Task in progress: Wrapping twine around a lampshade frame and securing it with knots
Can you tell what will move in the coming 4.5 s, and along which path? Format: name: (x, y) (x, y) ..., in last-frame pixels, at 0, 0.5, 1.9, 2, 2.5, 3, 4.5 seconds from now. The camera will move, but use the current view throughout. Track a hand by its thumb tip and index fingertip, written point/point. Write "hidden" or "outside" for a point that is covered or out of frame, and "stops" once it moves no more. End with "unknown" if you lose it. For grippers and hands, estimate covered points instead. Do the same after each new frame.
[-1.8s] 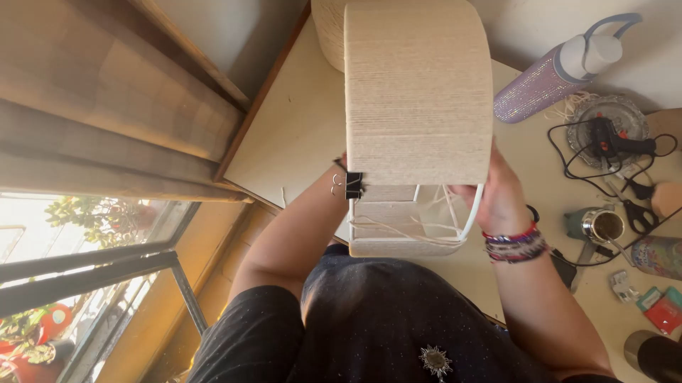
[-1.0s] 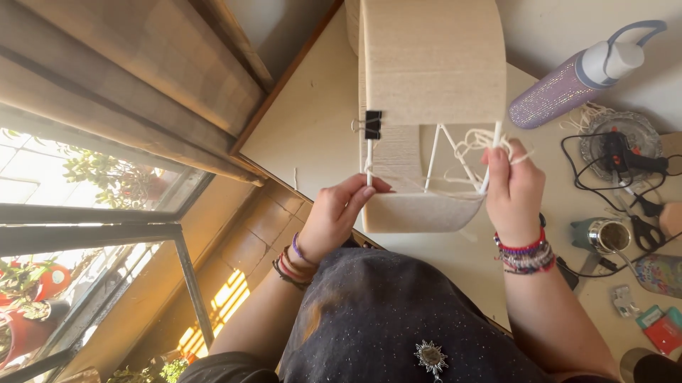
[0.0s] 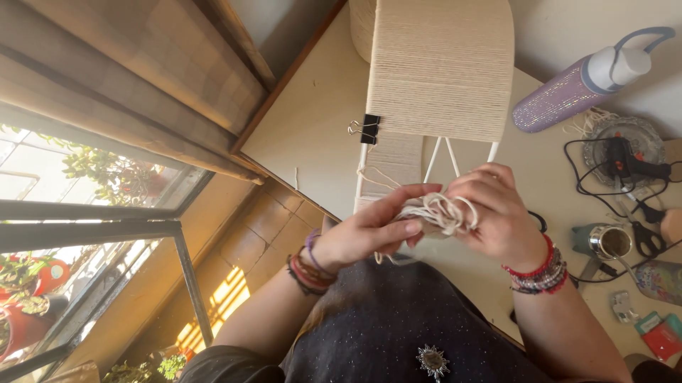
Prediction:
twine-wrapped lampshade frame: (439, 117) (429, 110) (436, 116) (436, 116) (436, 116) (436, 116) (442, 102)
loose length of cream twine: (439, 215) (326, 189) (457, 289) (451, 309) (446, 247) (417, 196) (442, 188)
black binder clip: (369, 129) (369, 129) (369, 129) (369, 129) (369, 129) (369, 129) (337, 124)
left hand: (418, 224)/(442, 184) (305, 179)/(315, 169) (416, 268)/(430, 242) (446, 329)/(474, 252) (366, 184)/(364, 188) (346, 147)/(353, 152) (319, 122)/(333, 129)
right hand: (438, 213)/(450, 214) (453, 198)/(461, 178) (457, 286)/(452, 292) (455, 303)/(452, 304) (459, 252)/(453, 234) (471, 192)/(470, 192) (485, 132)/(489, 147)

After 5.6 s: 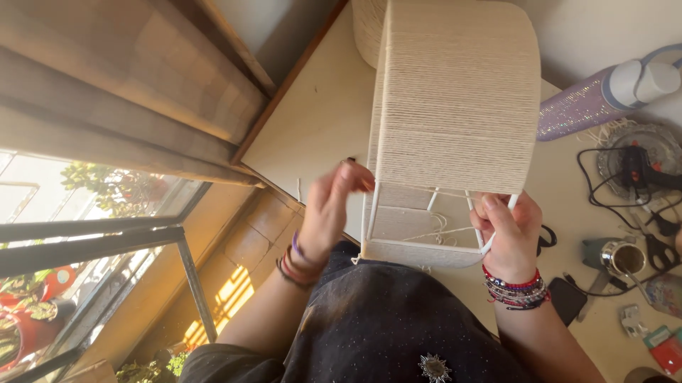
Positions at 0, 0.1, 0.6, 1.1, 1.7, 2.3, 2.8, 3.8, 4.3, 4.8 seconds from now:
twine-wrapped lampshade frame: (454, 134) (455, 139) (458, 155) (454, 155) (463, 170) (461, 168) (461, 168) (464, 145) (468, 132) (459, 142)
loose length of cream twine: (441, 228) (438, 232) (443, 250) (453, 246) (454, 277) (463, 249) (430, 262) (454, 189) (458, 179) (332, 140)
left hand: (349, 167)/(378, 180) (372, 191)/(394, 205) (373, 206)/(391, 225) (372, 207)/(389, 231) (379, 237)/(402, 261) (389, 229)/(393, 244) (374, 227)/(384, 233) (431, 173)/(423, 183) (436, 165)/(432, 179) (178, 97)/(204, 80)
right hand: (485, 198)/(489, 206) (480, 202)/(487, 209) (474, 207)/(489, 212) (500, 213)/(501, 225) (516, 276)/(500, 264) (597, 254)/(608, 288) (496, 255)/(499, 236) (474, 218)/(449, 167) (477, 204)/(453, 162) (456, 222)/(468, 222)

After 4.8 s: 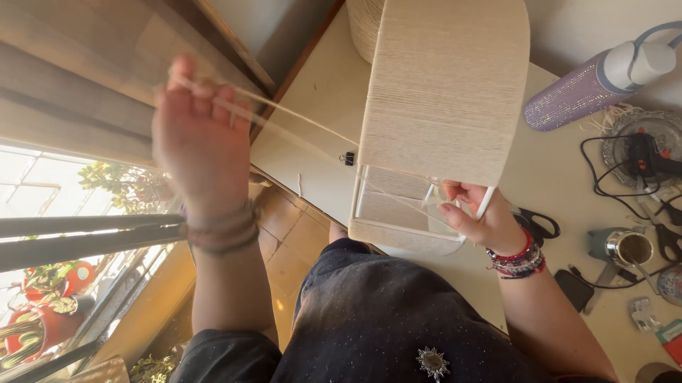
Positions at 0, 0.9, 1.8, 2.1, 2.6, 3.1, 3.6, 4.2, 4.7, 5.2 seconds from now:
twine-wrapped lampshade frame: (442, 126) (450, 134) (450, 134) (450, 134) (450, 134) (450, 134) (450, 134) (451, 127) (455, 120) (455, 114)
loose length of cream twine: (314, 126) (439, 213) (440, 236) (452, 230) (455, 224) (449, 230) (431, 213) (428, 203) (445, 198) (426, 193)
left hand: (167, 87)/(189, 70) (408, 219)/(417, 222) (396, 203)/(400, 204) (396, 213)/(399, 212) (393, 212)/(397, 213) (395, 208)/(398, 207) (393, 209)/(397, 208) (359, 183)/(353, 177) (398, 151)/(402, 146) (347, 158)/(362, 170)
right hand: (443, 207)/(455, 206) (507, 207)/(497, 206) (534, 235)/(548, 238) (474, 223)/(478, 201) (576, 196)/(578, 218) (479, 218)/(484, 196) (518, 221)/(528, 215) (472, 208)/(461, 220) (469, 201)/(448, 172) (483, 192)/(494, 188)

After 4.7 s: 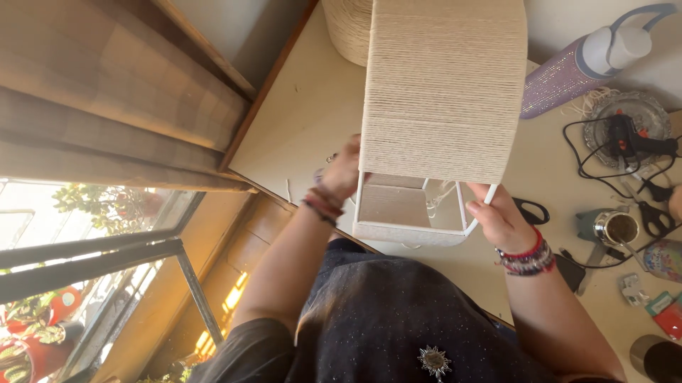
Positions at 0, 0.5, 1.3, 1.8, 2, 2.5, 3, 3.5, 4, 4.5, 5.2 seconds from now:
loose length of cream twine: (437, 197) (418, 193) (425, 209) (422, 218) (438, 226) (414, 214) (407, 222) (421, 191) (395, 234) (340, 213) (427, 189)
left hand: (386, 152)/(390, 146) (335, 165)/(351, 176) (409, 215)/(412, 219) (403, 210)/(410, 214) (391, 206)/(400, 211) (392, 201)/(398, 210) (391, 200)/(396, 208) (381, 192)/(382, 207) (369, 188)/(377, 196) (376, 153)/(370, 149) (386, 213)/(396, 227)
right hand: (461, 199)/(438, 170) (474, 189)/(485, 183) (417, 234)/(404, 220) (426, 257)/(390, 239) (533, 233)/(525, 244) (492, 216)/(493, 216) (499, 173)/(490, 164) (520, 224)/(514, 218) (472, 194)/(497, 166) (478, 194)/(478, 187) (462, 199)/(500, 173)

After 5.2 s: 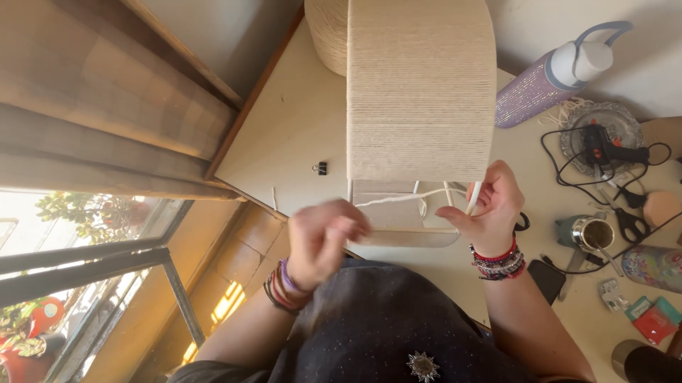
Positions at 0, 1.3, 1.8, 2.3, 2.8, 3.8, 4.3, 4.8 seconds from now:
loose length of cream twine: (405, 197) (427, 236) (432, 196) (447, 206) (333, 217) (475, 191) (403, 211) (425, 232)
left hand: (357, 220)/(369, 234) (380, 204)/(385, 216) (380, 205)/(387, 215) (406, 221)/(433, 202) (339, 161)/(338, 158) (316, 158)/(328, 155) (403, 228)/(412, 232) (401, 210)/(407, 217)
right hand: (437, 206)/(474, 181) (511, 249)/(509, 253) (473, 197)/(449, 197) (470, 196)/(457, 218) (470, 192)/(457, 217) (483, 172)/(471, 187) (493, 210)/(487, 206) (457, 247)/(442, 241)

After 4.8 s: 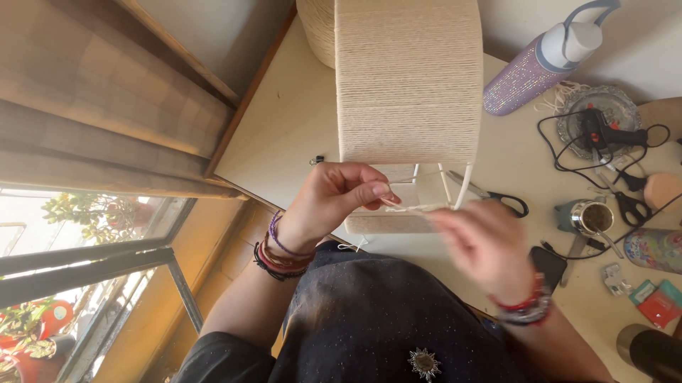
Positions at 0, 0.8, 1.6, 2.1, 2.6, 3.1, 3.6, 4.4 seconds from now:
loose length of cream twine: (410, 210) (410, 208) (369, 235) (395, 210) (430, 176) (373, 208) (412, 231) (307, 197)
left hand: (385, 187)/(392, 195) (364, 171)/(373, 183) (354, 136)/(355, 136) (315, 127)/(328, 126) (377, 197)/(390, 203) (379, 190)/(386, 193) (356, 170)/(360, 191) (329, 161)/(326, 157)
right hand: (443, 224)/(429, 218) (478, 195)/(490, 193) (453, 160)/(434, 142) (466, 162)/(465, 174) (492, 170)/(474, 173) (383, 236)/(371, 222) (470, 251)/(466, 253) (456, 167)/(440, 175)

